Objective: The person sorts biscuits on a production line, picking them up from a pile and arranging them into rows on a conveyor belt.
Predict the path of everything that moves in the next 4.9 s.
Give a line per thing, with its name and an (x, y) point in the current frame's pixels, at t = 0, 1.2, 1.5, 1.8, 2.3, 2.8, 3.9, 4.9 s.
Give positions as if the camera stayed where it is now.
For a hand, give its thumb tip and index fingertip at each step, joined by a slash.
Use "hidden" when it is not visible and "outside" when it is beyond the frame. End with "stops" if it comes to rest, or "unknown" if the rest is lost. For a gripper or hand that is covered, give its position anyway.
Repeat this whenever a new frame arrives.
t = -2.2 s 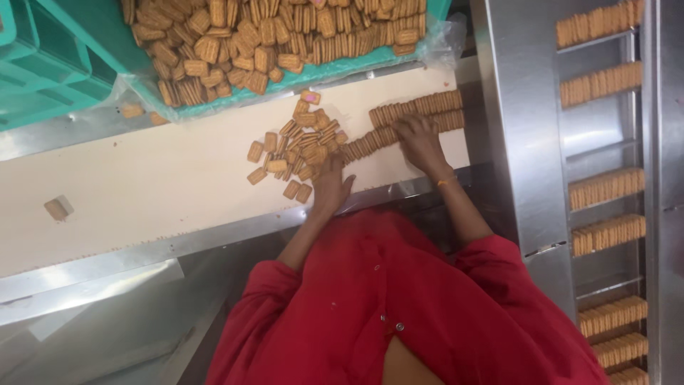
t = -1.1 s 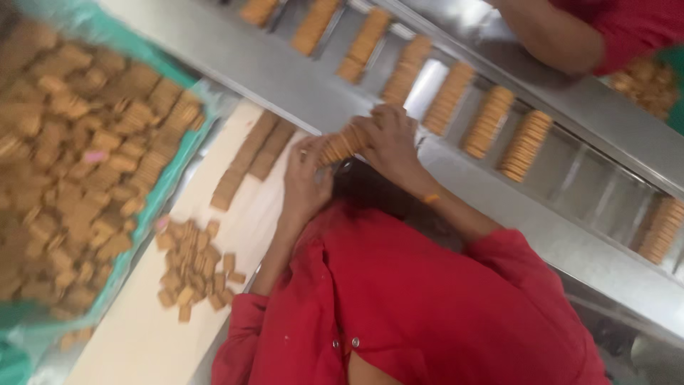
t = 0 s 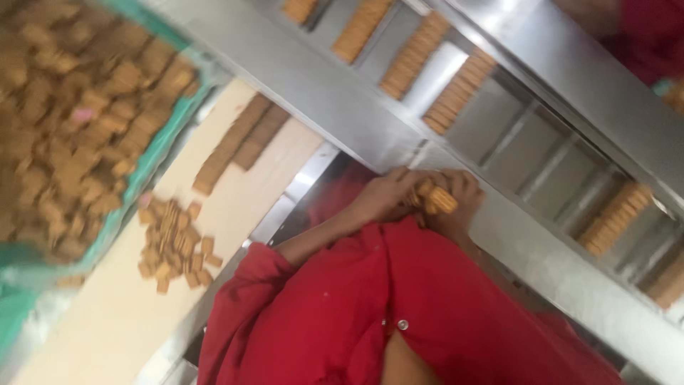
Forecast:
stack of brown biscuits: (433, 197) (157, 218) (31, 219) hidden hidden hidden hidden hidden
small handful of biscuits: hidden hidden hidden (177, 229) (195, 187) (180, 182) (303, 80) hidden
left hand: (417, 208)/(423, 172) (171, 227)/(172, 218) (53, 252)/(9, 259) (188, 233)/(166, 226) (190, 188)/(189, 183) (189, 183)/(180, 176) (297, 102)/(286, 73) (172, 261)/(155, 255)
right hand: (422, 192)/(433, 175) (153, 213)/(154, 210) (28, 230)/(32, 222) (185, 204)/(185, 187) (344, 117)/(349, 107) (305, 114)/(308, 99) (308, 99)/(294, 69) (230, 210)/(217, 198)

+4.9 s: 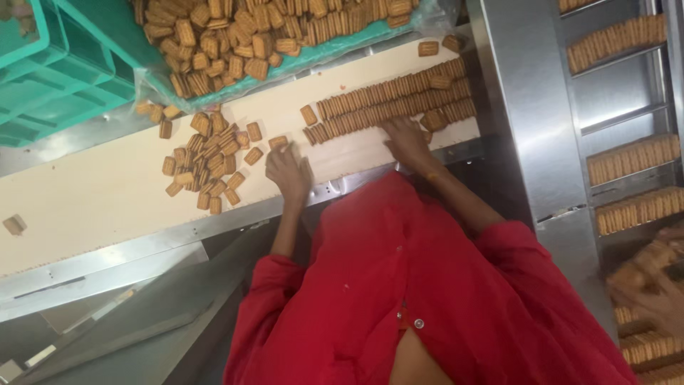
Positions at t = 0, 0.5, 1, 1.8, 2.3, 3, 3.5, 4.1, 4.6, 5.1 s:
stack of brown biscuits: (331, 128) (289, 176) (265, 185) (263, 130) (513, 87) (631, 166) (682, 120) hidden hidden hidden
stack of brown biscuits: hidden hidden hidden hidden (341, 112) (341, 112) (341, 112) (341, 112) (341, 112) (280, 191)
left hand: (304, 161)/(296, 147) (285, 194)/(274, 168) (277, 193)/(263, 176) (271, 143)/(250, 129) (507, 109)/(525, 66) (623, 178)/(656, 145) (621, 147)/(651, 126) (361, 173)/(357, 156) (278, 166)/(272, 172) (274, 210)/(256, 194)
right hand: (385, 143)/(380, 124) (313, 177)/(295, 160) (248, 139)/(241, 126) (276, 129)/(269, 108) (496, 106)/(522, 67) (589, 178)/(622, 148) outside (388, 167)/(389, 149) (340, 152)/(335, 138) (298, 188)/(284, 176)

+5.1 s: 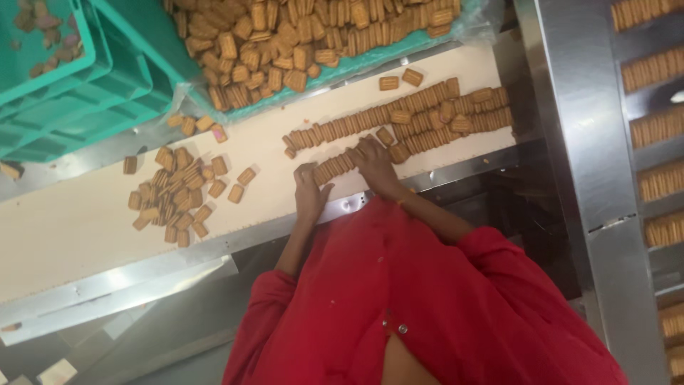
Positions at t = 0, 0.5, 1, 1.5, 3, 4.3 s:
stack of brown biscuits: (337, 166) (335, 155) (417, 129) (662, 264) hidden hidden
long row of brown biscuits: (329, 130) (329, 130) (329, 130) (329, 130) (329, 130) (331, 145)
left hand: (331, 184)/(316, 164) (326, 176)/(309, 153) (431, 144)/(431, 117) (664, 265)/outside (416, 171)/(410, 146) (281, 149)/(280, 141)
right hand: (360, 164)/(349, 150) (373, 142)/(353, 119) (434, 148)/(441, 121) (666, 287)/outside (543, 217)/(547, 209) (374, 158)/(365, 134)

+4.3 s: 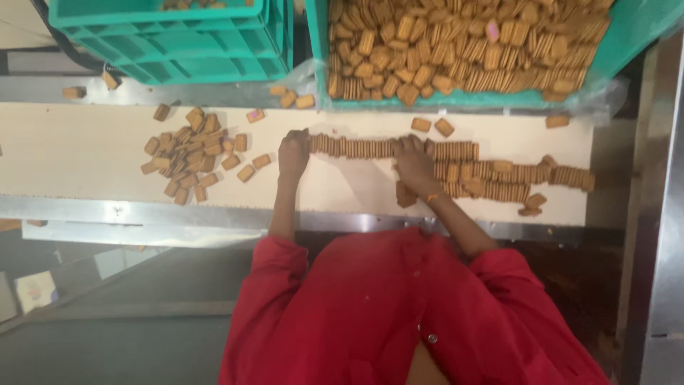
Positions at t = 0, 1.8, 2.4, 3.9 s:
long row of brown biscuits: (353, 148) (310, 23) hidden hidden
short row of brown biscuits: (451, 151) (451, 151) (414, 178) (381, 48)
right hand: (394, 167)/(391, 141) outside (411, 177)/(407, 158) (425, 13)/(421, 3)

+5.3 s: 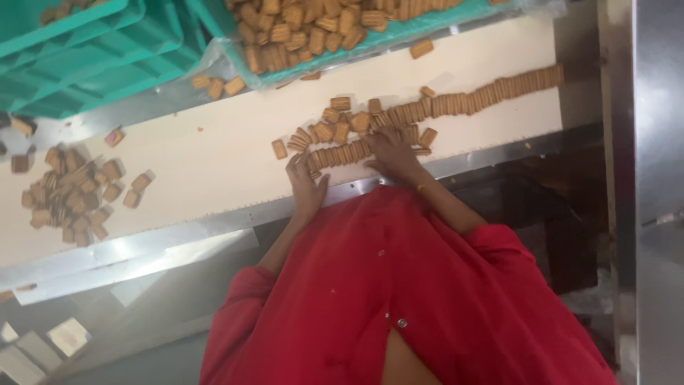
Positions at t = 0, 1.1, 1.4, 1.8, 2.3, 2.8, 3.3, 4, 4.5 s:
stack of brown biscuits: (340, 155) (489, 59) outside outside hidden hidden hidden hidden hidden
stack of brown biscuits: hidden hidden hidden (412, 115) (412, 115) (393, 132) (361, 132) (350, 138) (353, 146)
left hand: (329, 177)/(308, 152) (486, 80)/(493, 41) outside outside (392, 136)/(383, 114) (369, 149)/(368, 126) (310, 155)/(304, 145) (334, 156)/(323, 132) (348, 166)/(336, 142)
right hand: (369, 162)/(367, 137) (492, 79)/(503, 48) outside outside (521, 112)/(511, 105) (418, 148)/(422, 133) (402, 148)/(398, 139) (375, 135)/(384, 128) (374, 156)/(365, 132)

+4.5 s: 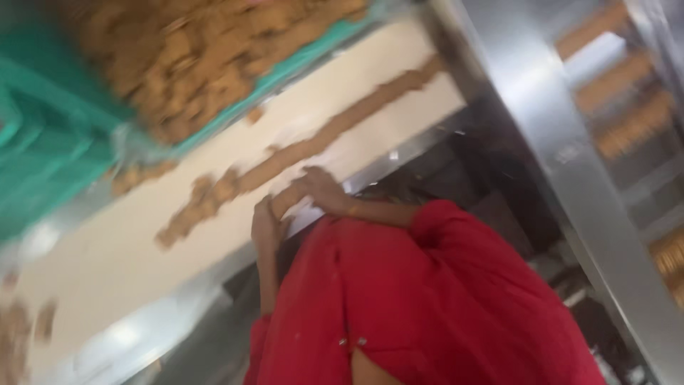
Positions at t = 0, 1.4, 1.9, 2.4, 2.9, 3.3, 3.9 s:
bunch of loose biscuits: (201, 203) (201, 203) (207, 211) (124, 297) (165, 272) (176, 262) (277, 18)
left hand: (289, 218)/(270, 199) (523, 126)/(546, 104) (179, 212)/(162, 219) (179, 277)/(149, 257) (206, 273)/(182, 247) (211, 266)/(179, 251) (267, 85)/(259, 47)
right hand: (310, 202)/(293, 183) (614, 97)/(609, 86) (313, 211)/(299, 198) (256, 245)/(239, 228) (227, 267)/(212, 235) (211, 242)/(193, 236) (305, 67)/(293, 38)

